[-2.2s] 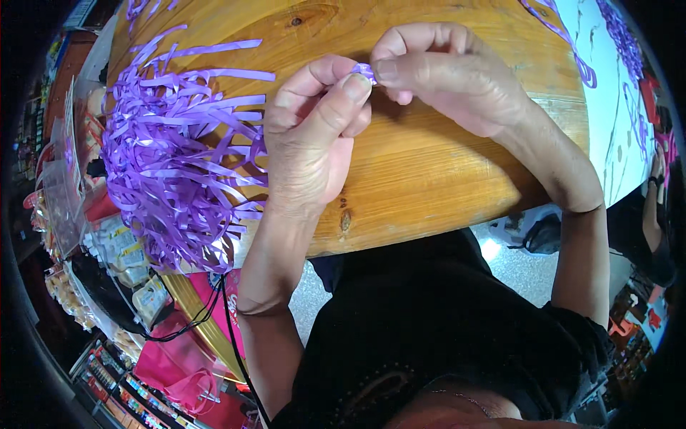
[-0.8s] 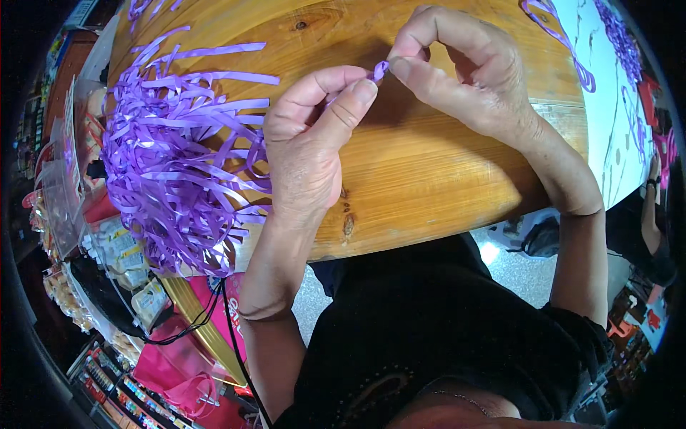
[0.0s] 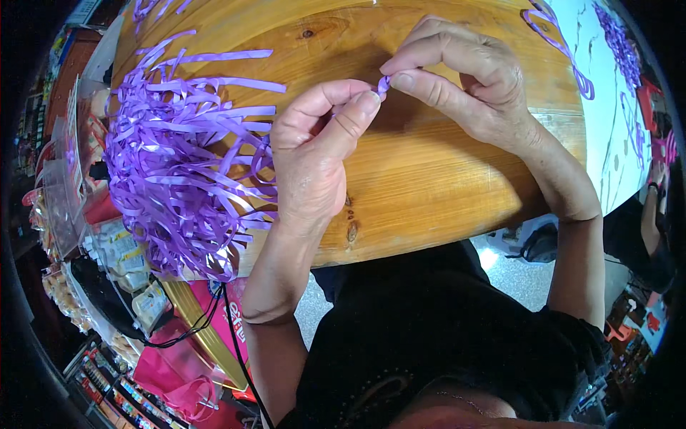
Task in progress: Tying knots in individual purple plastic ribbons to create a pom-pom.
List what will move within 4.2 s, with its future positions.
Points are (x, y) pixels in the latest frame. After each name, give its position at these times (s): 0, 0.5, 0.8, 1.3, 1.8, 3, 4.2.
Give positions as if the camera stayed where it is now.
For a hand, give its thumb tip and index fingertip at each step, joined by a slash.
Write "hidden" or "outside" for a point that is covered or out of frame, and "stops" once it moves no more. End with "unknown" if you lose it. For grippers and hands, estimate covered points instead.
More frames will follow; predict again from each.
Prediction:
purple plastic ribbon: (383, 86) (383, 85) (378, 91) (370, 76) (356, 95) (442, 83) (420, 80)
left hand: (365, 99)/(369, 83) (367, 106)/(367, 90) (367, 101)/(365, 91) (350, 96)/(346, 86) (279, 160)/(318, 110) (398, 97)/(404, 95) (403, 92)/(402, 82)
right hand: (404, 83)/(395, 69) (409, 103)/(387, 52) (428, 92)/(413, 73) (405, 71)/(396, 49) (379, 217)/(339, 183) (486, 85)/(462, 70) (464, 89)/(452, 48)

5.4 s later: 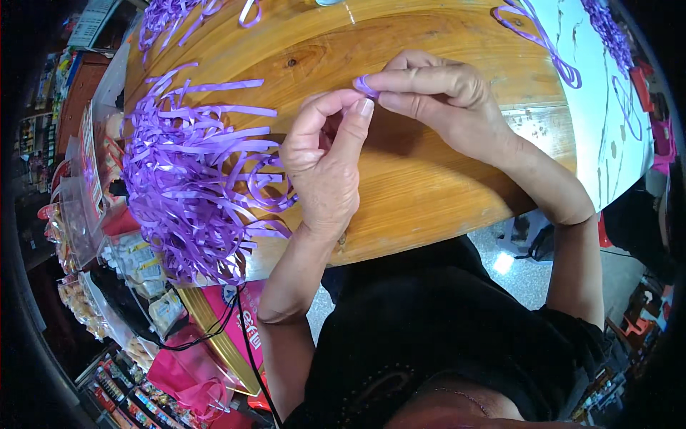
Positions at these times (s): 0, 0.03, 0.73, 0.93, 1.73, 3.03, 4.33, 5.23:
purple plastic ribbon: (364, 87) (364, 88) (373, 103) (376, 108) (362, 111) (360, 103) (366, 105) (366, 104)
left hand: (367, 108)/(357, 97) (368, 109)/(358, 97) (374, 117)/(368, 104) (373, 121)/(368, 107) (366, 115)/(361, 109) (363, 118)/(355, 104) (368, 118)/(362, 105) (357, 121)/(353, 109)
right hand: (391, 105)/(363, 86) (391, 105)/(364, 87) (392, 120)/(374, 101) (393, 124)/(373, 106) (394, 89)/(377, 74) (379, 95)/(373, 97) (397, 107)/(396, 97) (391, 81)/(391, 70)

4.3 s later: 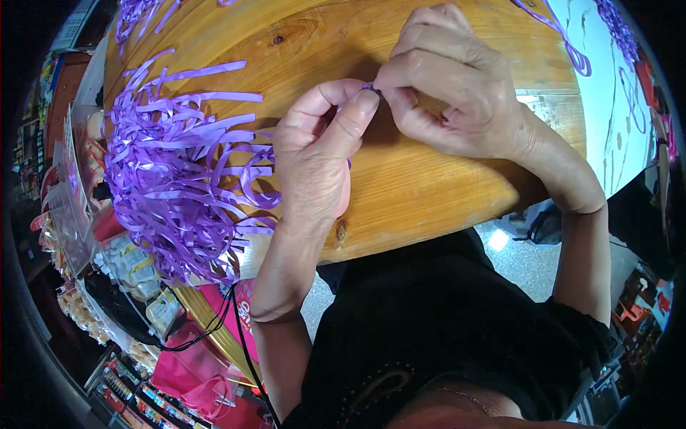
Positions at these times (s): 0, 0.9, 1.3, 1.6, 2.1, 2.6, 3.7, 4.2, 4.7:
purple plastic ribbon: (369, 88) (368, 86) (369, 94) (367, 91) (422, 36) (383, 92) (381, 95) (384, 73) (319, 58)
left hand: (369, 102)/(362, 87) (356, 105)/(351, 91) (366, 107)/(361, 93) (354, 99)/(349, 91) (361, 100)/(353, 95) (330, 147)/(320, 130) (174, 227)/(172, 219) (153, 247)/(154, 236) (119, 225)/(125, 210)
right hand: (408, 91)/(408, 79) (398, 59)/(399, 47) (398, 96)/(377, 58) (425, 98)/(407, 72) outside outside (571, 61)/(566, 46) unknown

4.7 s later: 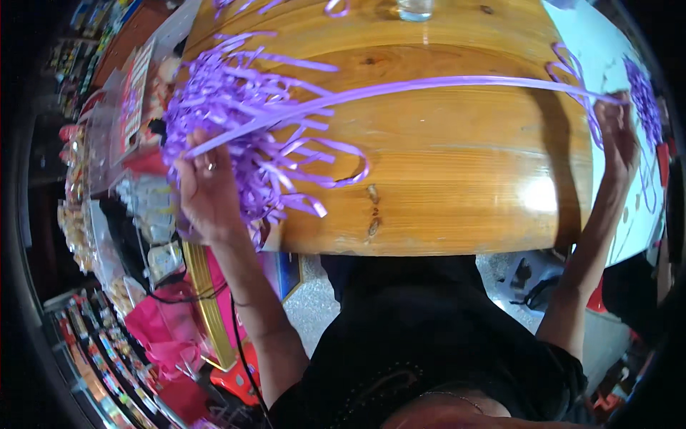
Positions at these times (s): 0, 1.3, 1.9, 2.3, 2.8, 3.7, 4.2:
purple plastic ribbon: (407, 85) (404, 143) (405, 142) (405, 141) (405, 141) (403, 135) (408, 141)
left hand: (177, 153)/(188, 143) (383, 151)/(382, 136) (400, 154)/(395, 137) (391, 152)/(403, 154) (386, 144)/(403, 150) (388, 142)/(405, 149) (390, 147)/(406, 147)
right hand: (628, 111)/(622, 89) (425, 144)/(416, 123) (423, 148)/(411, 128) (422, 148)/(413, 128) (419, 146)/(416, 126) (418, 143)/(415, 125) (422, 149)/(417, 132)

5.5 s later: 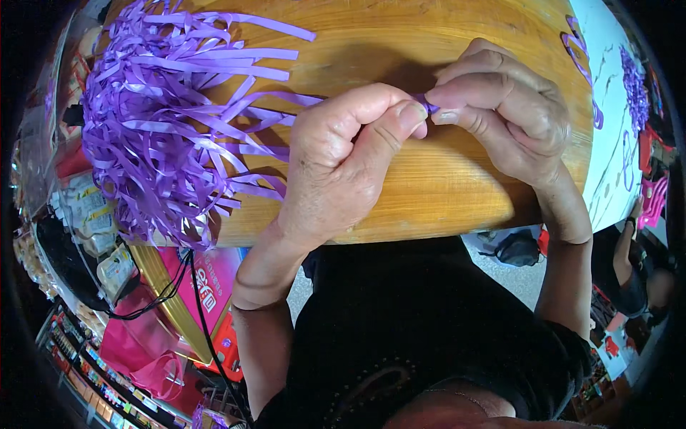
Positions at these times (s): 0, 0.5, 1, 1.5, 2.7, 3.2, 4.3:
purple plastic ribbon: (427, 104) (431, 116) (430, 96) (423, 103) (429, 103) (496, 92) hidden
left hand: (418, 112)/(421, 122) (428, 126)/(426, 126) (402, 101)/(420, 121) (413, 107)/(416, 118) (428, 127)/(423, 126) (364, 97)/(356, 66) (437, 143)/(437, 129)
right hand: (441, 118)/(441, 96) (443, 137)/(445, 111) (442, 114)/(423, 68) (441, 115)/(434, 82) (445, 143)/(443, 94) (639, 102)/(635, 86) outside

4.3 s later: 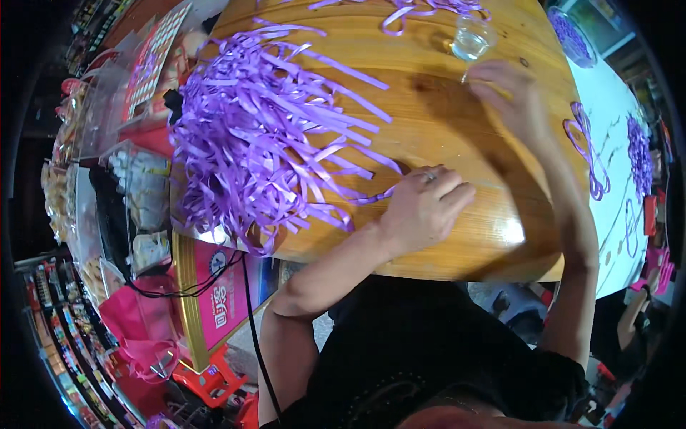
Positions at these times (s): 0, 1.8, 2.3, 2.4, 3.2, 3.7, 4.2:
purple plastic ribbon: hidden (446, 113) (446, 121) (445, 119) (494, 152) (483, 156) (478, 150)
left hand: (462, 206)/(464, 195) (404, 136)/(383, 98) (410, 128)/(409, 125) (367, 119)/(366, 117) (482, 149)/(478, 146) (476, 149)/(474, 150) (464, 146)/(462, 141)
right hand: (483, 86)/(479, 75) (472, 97)/(453, 104) (490, 133)/(477, 133) (513, 132)/(501, 131) (512, 147)/(505, 133) (497, 171)/(496, 150) (500, 160)/(500, 154)

